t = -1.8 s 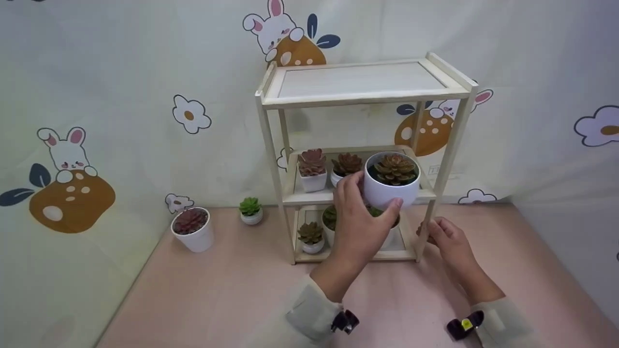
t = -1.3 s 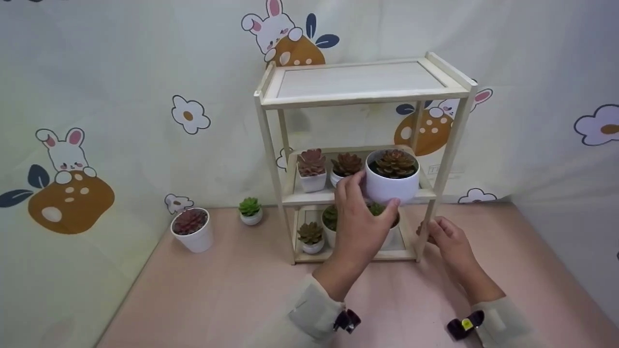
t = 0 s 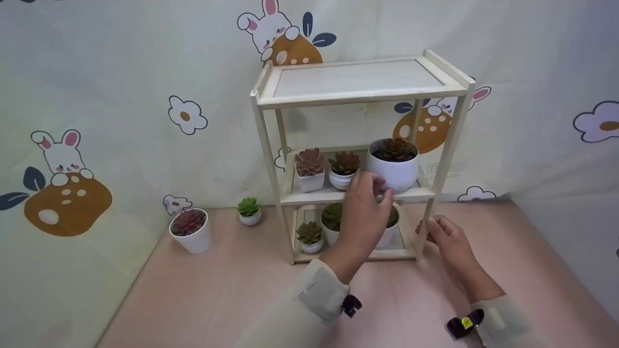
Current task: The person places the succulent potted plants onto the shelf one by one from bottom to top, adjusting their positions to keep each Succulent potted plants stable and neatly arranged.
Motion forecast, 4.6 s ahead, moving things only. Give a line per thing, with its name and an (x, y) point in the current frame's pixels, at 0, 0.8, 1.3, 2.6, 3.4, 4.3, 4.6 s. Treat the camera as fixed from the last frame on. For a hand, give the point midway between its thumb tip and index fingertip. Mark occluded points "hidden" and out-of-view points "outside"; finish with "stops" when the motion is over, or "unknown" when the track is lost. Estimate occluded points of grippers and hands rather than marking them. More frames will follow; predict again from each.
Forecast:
left hand: (386, 190) (384, 190) (376, 197) (278, 191) (246, 201) (246, 218) (248, 216)

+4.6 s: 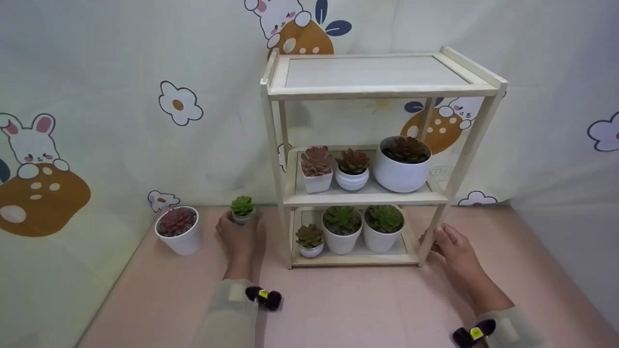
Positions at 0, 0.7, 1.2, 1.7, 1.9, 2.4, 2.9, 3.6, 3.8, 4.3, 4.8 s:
bright green succulent in small ribbed pot: (243, 210) (242, 210) (243, 210) (244, 211) (244, 210) (245, 212) (245, 211) (241, 204) (239, 201) (241, 194) (245, 184)
left hand: (242, 216) (246, 213) (251, 212) (246, 214) (247, 213) (248, 217) (248, 215) (240, 211) (238, 207) (239, 200) (242, 193)

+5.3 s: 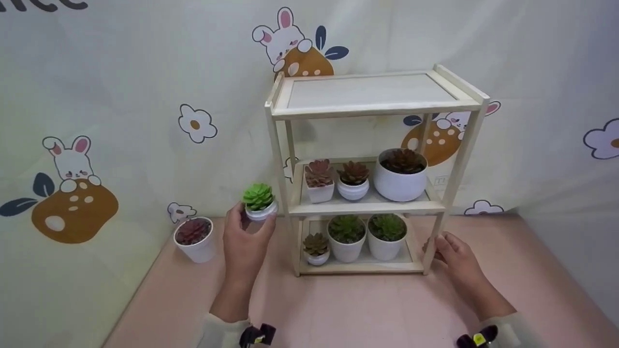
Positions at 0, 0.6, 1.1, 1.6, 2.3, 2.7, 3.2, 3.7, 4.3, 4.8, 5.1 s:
bright green succulent in small ribbed pot: (259, 202) (267, 207) (271, 201) (268, 181) (268, 142) (283, 110) (304, 89) (312, 80) (316, 76) stops
left hand: (256, 210) (266, 215) (269, 209) (267, 188) (268, 150) (283, 121) (302, 100) (309, 91) (312, 86) stops

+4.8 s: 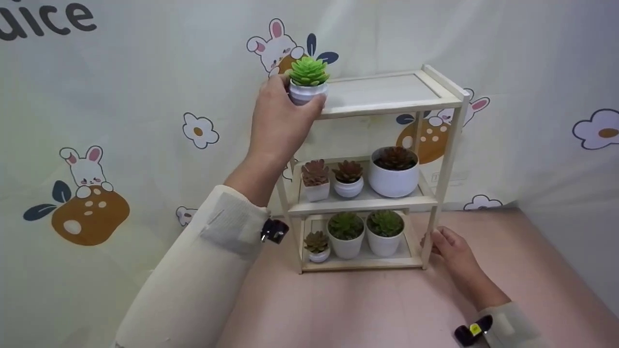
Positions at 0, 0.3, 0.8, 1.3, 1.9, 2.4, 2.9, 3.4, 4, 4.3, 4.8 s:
left hand: (304, 90) (305, 91) (300, 94) (296, 110) (292, 156) (284, 202) (275, 218) (245, 221) (206, 228) (195, 235) (194, 240)

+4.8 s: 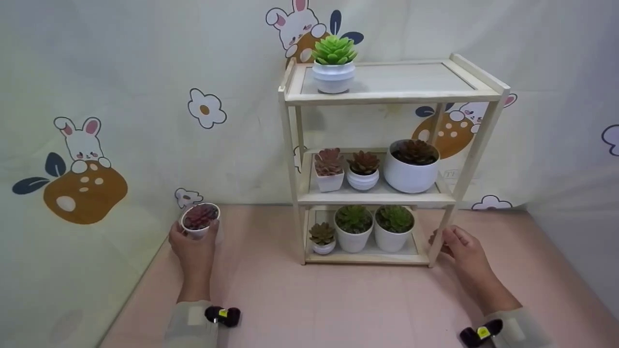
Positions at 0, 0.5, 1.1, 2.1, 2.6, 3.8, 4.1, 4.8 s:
red succulent in tapered white pot: (201, 225) (202, 224) (202, 223) (207, 223) (218, 216) (262, 202) (270, 202) (277, 203)
left hand: (194, 223) (198, 229) (199, 228) (202, 228) (213, 221) (254, 205) (260, 207) (268, 208)

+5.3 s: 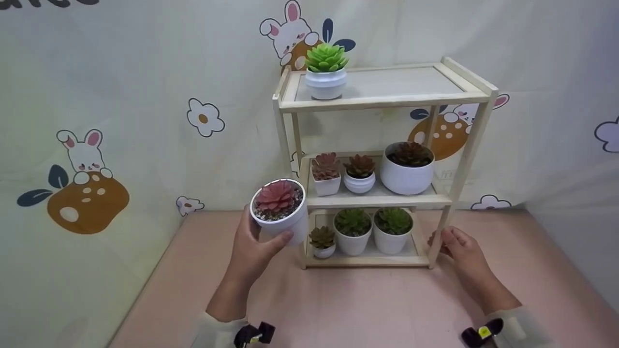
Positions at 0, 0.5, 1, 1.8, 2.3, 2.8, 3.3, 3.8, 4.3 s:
red succulent in tapered white pot: (280, 211) (298, 219) (311, 222) (326, 182) (342, 156) (368, 120) (382, 85) (388, 60) (388, 48)
left hand: (276, 216) (292, 222) (306, 226) (321, 185) (336, 160) (362, 126) (375, 93) (383, 71) (384, 59)

